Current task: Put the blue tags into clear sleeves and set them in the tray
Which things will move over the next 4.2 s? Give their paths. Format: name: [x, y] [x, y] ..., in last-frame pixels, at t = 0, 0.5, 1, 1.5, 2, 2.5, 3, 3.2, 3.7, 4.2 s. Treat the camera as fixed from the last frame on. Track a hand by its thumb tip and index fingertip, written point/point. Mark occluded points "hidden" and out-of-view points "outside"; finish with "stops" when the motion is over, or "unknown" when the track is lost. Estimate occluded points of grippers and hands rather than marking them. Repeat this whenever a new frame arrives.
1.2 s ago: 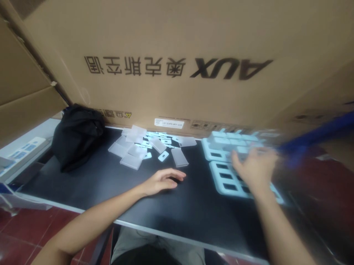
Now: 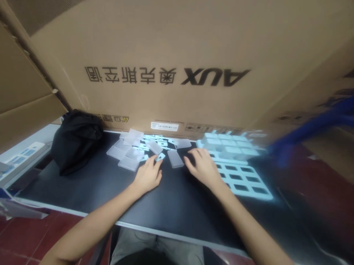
clear plastic sleeve: [175, 158] [179, 161] [179, 164] [173, 168] [173, 171] [163, 170] [166, 169] [167, 170] [168, 171] [170, 175]
blue slotted tag: [160, 157] [169, 168] [171, 174] [170, 174] [169, 172] [161, 162] [165, 164] [167, 166] [168, 166] [171, 170]
blue plastic stick: hidden hidden hidden hidden hidden hidden [165, 150] [172, 149] [175, 158] [173, 169]
left hand: [160, 171]/[163, 161] [163, 173]/[165, 174] [167, 178]/[169, 169] [167, 179]/[168, 169] [168, 179]/[169, 168] [164, 168]/[156, 157] [166, 171]/[159, 160] [166, 173]/[162, 162] [166, 174]/[164, 164] [169, 178]/[166, 167]
right hand: [187, 158]/[186, 154] [178, 166]/[182, 152] [182, 168]/[183, 164] [176, 173]/[176, 169] [174, 175]/[174, 174] [175, 154]/[174, 153] [172, 154]/[168, 149] [176, 155]/[174, 153] [173, 163]/[171, 162] [174, 174]/[167, 171]

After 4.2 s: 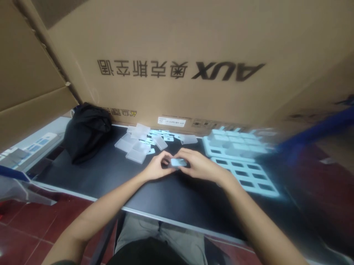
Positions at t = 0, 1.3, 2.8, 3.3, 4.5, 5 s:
clear plastic sleeve: [177, 166] hidden [221, 145] stops
blue slotted tag: [178, 162] hidden [225, 143] stops
clear plastic sleeve: [189, 139] [189, 139] [190, 141] [190, 152] [185, 159] [178, 164]
blue slotted tag: hidden hidden [181, 142] [181, 142] [173, 157] [173, 165]
left hand: [176, 170]/[172, 160] [174, 170]/[174, 165] [131, 165]/[132, 156] [128, 162]/[129, 155] [177, 158]/[178, 157] [177, 162]/[174, 163]

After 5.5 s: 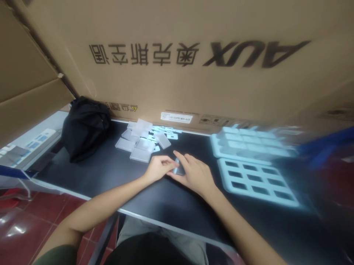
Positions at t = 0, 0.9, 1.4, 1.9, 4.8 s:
blue slotted tag: [176, 165] [183, 163] [178, 158] hidden [184, 159]
blue plastic stick: hidden hidden hidden [173, 131] [185, 157]
left hand: [180, 164]/[176, 166] [176, 184]/[179, 151] [177, 172]/[181, 162] unknown
right hand: [169, 171]/[174, 154] [181, 171]/[177, 155] [182, 163]/[174, 153] [174, 134]/[172, 132] [263, 193]/[270, 187]

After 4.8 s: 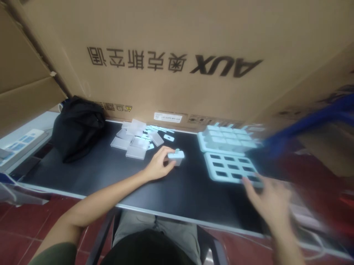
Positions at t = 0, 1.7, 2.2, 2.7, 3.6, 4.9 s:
clear plastic sleeve: [176, 160] [200, 160] [201, 160] [203, 161] [253, 161] hidden
blue slotted tag: [176, 155] [208, 156] [208, 156] [210, 157] [259, 158] hidden
blue plastic stick: [178, 151] [211, 154] [211, 155] [213, 155] hidden hidden
left hand: [175, 162]/[176, 154] [205, 165]/[201, 155] [205, 165]/[201, 155] [206, 166]/[203, 156] [217, 177]/[216, 168] [197, 167]/[199, 160]

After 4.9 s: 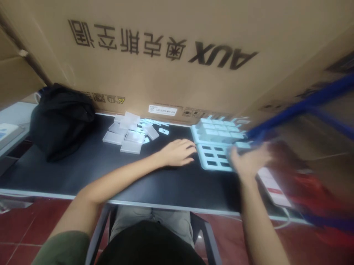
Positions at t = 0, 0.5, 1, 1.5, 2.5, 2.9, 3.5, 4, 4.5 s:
clear plastic sleeve: [152, 132] [152, 132] [152, 132] [155, 130] [164, 148] [167, 152] [162, 157] stops
blue slotted tag: [164, 131] [164, 131] [171, 138] [175, 139] [185, 141] [179, 149] [167, 155] stops
left hand: [192, 159]/[193, 152] [138, 145]/[137, 142] [149, 142]/[147, 140] [151, 140]/[147, 135] [167, 159]/[165, 141] [173, 168]/[168, 141] [171, 166]/[171, 148] [171, 164]/[173, 151] [169, 163]/[171, 151]

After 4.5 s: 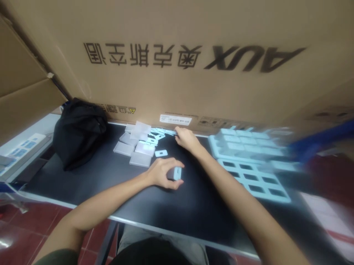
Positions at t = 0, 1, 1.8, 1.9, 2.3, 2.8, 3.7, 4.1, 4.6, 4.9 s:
clear plastic sleeve: [172, 174] [176, 163] [177, 163] [177, 164] [205, 162] [315, 172] [267, 171] [266, 170] [263, 170] [263, 167]
blue slotted tag: [178, 174] [184, 160] [182, 160] [182, 160] [216, 156] [344, 175] [279, 167] [275, 165] [271, 164] [267, 163]
blue plastic stick: [173, 133] [202, 152] [186, 157] [186, 158] [221, 153] outside hidden hidden hidden hidden
left hand: [181, 182]/[183, 167] [176, 167]/[182, 153] [178, 167]/[181, 156] [179, 167]/[180, 156] [184, 173]/[183, 159] [183, 173]/[186, 170] [183, 180]/[184, 179] [183, 180]/[184, 179] [165, 158]/[164, 154] [161, 158]/[160, 153]
right hand: [178, 136]/[174, 133] [194, 156]/[195, 153] [175, 165]/[179, 152] [173, 165]/[179, 152] [205, 160]/[218, 144] [296, 170]/[351, 165] [251, 164]/[267, 157] [250, 165]/[266, 155] [248, 164]/[263, 157] [248, 161]/[275, 153]

